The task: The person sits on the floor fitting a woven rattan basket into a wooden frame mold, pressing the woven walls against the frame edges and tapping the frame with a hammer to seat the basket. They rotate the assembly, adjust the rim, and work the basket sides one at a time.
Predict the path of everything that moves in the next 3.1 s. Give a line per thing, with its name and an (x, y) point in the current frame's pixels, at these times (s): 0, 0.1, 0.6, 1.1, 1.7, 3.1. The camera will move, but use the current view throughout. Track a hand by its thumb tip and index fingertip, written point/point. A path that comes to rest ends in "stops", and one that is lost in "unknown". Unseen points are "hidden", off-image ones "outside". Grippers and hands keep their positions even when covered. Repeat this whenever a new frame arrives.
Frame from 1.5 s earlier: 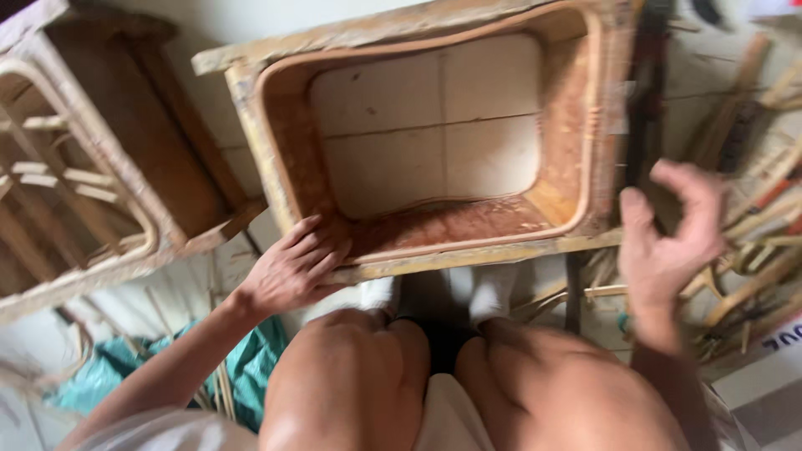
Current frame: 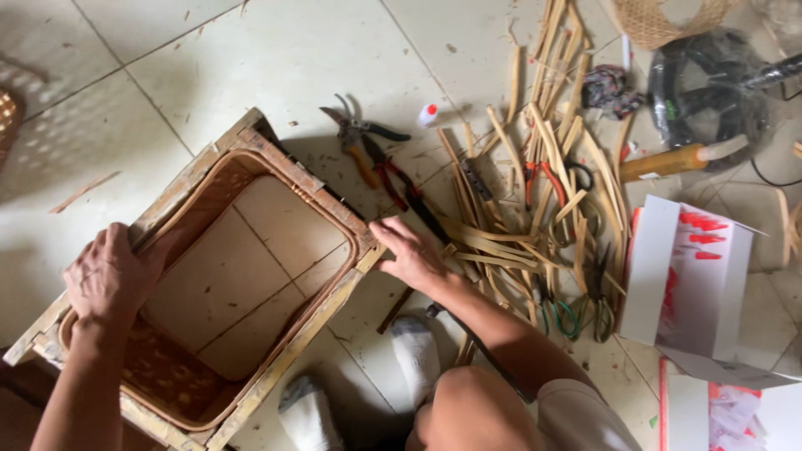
wooden frame mold with rattan basket rim: (211, 286) (211, 283) (219, 288) (232, 284) (259, 294) (252, 234)
left hand: (177, 235)/(130, 245) (171, 237)/(126, 239) (176, 219)/(150, 176) (187, 217)/(147, 187) (245, 209)/(212, 212) (260, 349)/(273, 341)
right hand: (379, 260)/(371, 221) (376, 264)/(371, 223) (375, 267)/(364, 231) (379, 275)/(371, 235) (409, 287)/(410, 246) (384, 222)/(383, 184)

